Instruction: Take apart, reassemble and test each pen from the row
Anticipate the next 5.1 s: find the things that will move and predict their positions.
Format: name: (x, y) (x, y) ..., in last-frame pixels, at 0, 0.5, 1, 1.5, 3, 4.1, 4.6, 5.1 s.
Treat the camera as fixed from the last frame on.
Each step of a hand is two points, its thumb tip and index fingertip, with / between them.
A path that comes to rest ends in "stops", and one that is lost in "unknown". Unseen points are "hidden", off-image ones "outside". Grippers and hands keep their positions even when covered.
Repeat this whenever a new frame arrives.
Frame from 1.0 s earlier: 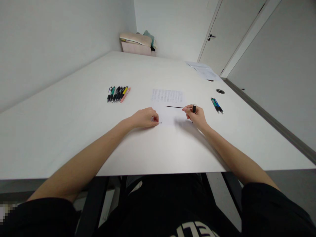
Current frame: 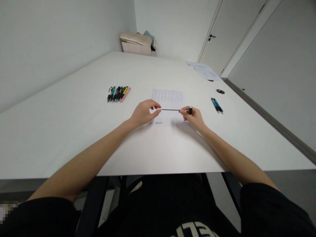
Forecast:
thin black ink refill: (170, 110) (169, 111) (169, 109) (171, 116) (173, 123) stops
black pen grip sleeve: (191, 111) (189, 112) (189, 107) (189, 104) (187, 107) (179, 112) (172, 116) (171, 116)
white pen barrel with black clip: hidden hidden hidden (195, 110) (192, 111) (187, 116) (179, 118) (179, 118)
left hand: (160, 111)/(160, 109) (161, 112)/(162, 112) (160, 111)/(160, 111) (163, 117)/(163, 117) (166, 122)/(165, 124) (164, 116)/(164, 115) (168, 119)/(168, 114) (169, 118)/(168, 117)
right hand: (180, 111)/(180, 113) (178, 112)/(178, 114) (183, 109)/(186, 108) (188, 109)/(192, 107) (188, 112)/(189, 109) (182, 116)/(181, 113) (176, 119)/(174, 117) (176, 120)/(173, 116)

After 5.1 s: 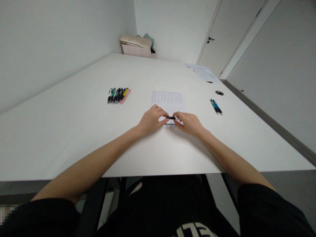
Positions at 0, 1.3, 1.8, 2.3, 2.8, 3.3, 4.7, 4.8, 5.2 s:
black pen grip sleeve: (171, 118) (167, 115) (166, 116) (166, 117) (164, 116) (162, 114) (190, 121) stops
white pen barrel with black clip: (178, 119) (177, 117) (176, 116) (178, 117) (179, 116) (180, 115) (190, 109) stops
left hand: (168, 119)/(167, 118) (166, 117)/(166, 115) (166, 117)/(166, 116) (166, 118)/(166, 116) (164, 117)/(165, 116) (163, 116)/(163, 114) (189, 122)/(189, 123) stops
right hand: (176, 121)/(173, 118) (179, 118)/(176, 116) (178, 118)/(176, 117) (181, 119)/(178, 118) (183, 118)/(181, 117) (185, 117)/(183, 116) (192, 112)/(191, 110) stops

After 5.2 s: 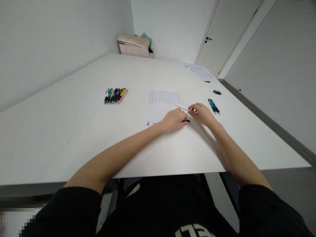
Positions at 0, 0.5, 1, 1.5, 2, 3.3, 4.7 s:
black pen grip sleeve: (186, 121) (185, 115) (185, 115) (185, 115) (185, 115) (184, 113) (182, 118)
white pen barrel with black clip: (187, 109) (187, 109) (191, 109) (198, 119) (199, 123) hidden (200, 123)
left hand: (187, 123)/(186, 122) (159, 114)/(158, 114) (144, 111)/(143, 112) stops
right hand: (190, 112)/(188, 110) (189, 112)/(188, 111) (194, 113)/(193, 112) (203, 123)/(202, 121) (203, 125)/(202, 124) (186, 113)/(184, 112) (197, 111)/(196, 113)

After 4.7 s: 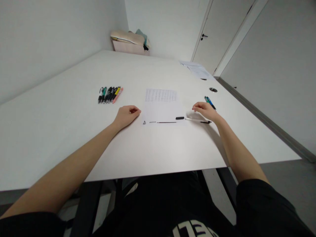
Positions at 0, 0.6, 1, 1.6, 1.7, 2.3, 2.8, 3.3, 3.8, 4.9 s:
black pen grip sleeve: (180, 118) (180, 118) (180, 118) (180, 118) (180, 118) (180, 118) (176, 107) (176, 105) (162, 106) (162, 112)
white pen barrel with black clip: (197, 120) (197, 120) (197, 120) (197, 117) (196, 114) (192, 109) (192, 109) (192, 109) (188, 109) (176, 113)
left hand: (140, 111)/(140, 113) (140, 112)/(140, 113) (140, 111)/(140, 113) (141, 112)/(140, 113) (141, 112)/(140, 113) (162, 107)/(162, 107) (174, 107)/(173, 107) (173, 107)/(173, 106) (159, 109)/(160, 108) (158, 113)/(160, 111)
right hand: (193, 109)/(193, 110) (195, 111)/(195, 113) (195, 118)/(195, 118) (197, 119)/(197, 118) (196, 116)/(197, 115) (193, 112)/(193, 111) (193, 112)/(193, 110) (194, 111)/(194, 110) (190, 112)/(190, 111) (179, 115)/(177, 114)

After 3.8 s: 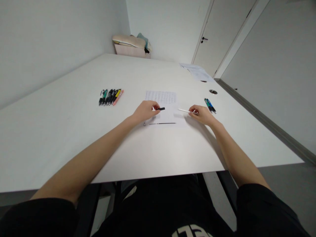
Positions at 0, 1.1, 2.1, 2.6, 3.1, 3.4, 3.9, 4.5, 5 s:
thin black ink refill: (166, 123) (166, 123) (166, 123) (166, 123) (166, 123) (167, 123) (167, 123) (164, 115) (157, 107)
black pen grip sleeve: (161, 109) (161, 114) (161, 114) (166, 117) (171, 112) (176, 110) stops
white pen barrel with black clip: (188, 111) (176, 115) (176, 115) (175, 118) (180, 113) (185, 112) stops
left hand: (159, 111)/(159, 110) (157, 115)/(159, 113) (159, 115)/(161, 114) (164, 117)/(165, 117) (162, 117)/(161, 115) (160, 123)/(160, 124) (160, 123)/(160, 125) (156, 114)/(156, 116) (149, 108)/(150, 109)
right hand: (190, 114)/(189, 113) (179, 117)/(177, 116) (179, 116)/(176, 116) (175, 118)/(172, 117) (181, 114)/(178, 113) (184, 113)/(183, 112) stops

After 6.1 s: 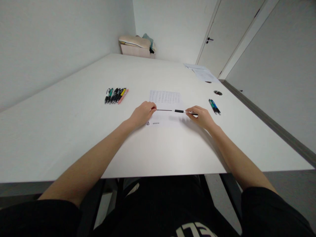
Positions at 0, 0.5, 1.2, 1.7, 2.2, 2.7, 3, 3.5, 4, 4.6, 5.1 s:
black pen grip sleeve: (179, 111) (174, 114) (173, 114) (174, 114) (172, 115) (172, 115) (172, 114) (172, 115) (172, 115) (175, 113) (176, 112)
white pen barrel with black clip: (188, 113) (183, 114) (182, 115) (183, 114) (181, 115) (181, 115) (181, 116) (181, 116) (181, 115) (184, 114) (184, 114)
left hand: (155, 109)/(156, 110) (161, 113)/(161, 114) (163, 114)/(164, 114) (160, 113)/(159, 114) (162, 116)/(162, 116) (162, 114)/(163, 115) (162, 114)/(163, 115) (163, 115)/(164, 116) (164, 114)/(164, 115) (153, 118)/(154, 119) (153, 124)/(154, 124)
right hand: (188, 114)/(185, 113) (183, 117)/(180, 115) (182, 117)/(180, 116) (184, 116)/(181, 115) (182, 117)/(180, 116) (182, 118)/(179, 116) (182, 118)/(179, 116) (182, 118)/(179, 117) (182, 118)/(179, 116) (184, 116)/(182, 115) (184, 116)/(182, 114)

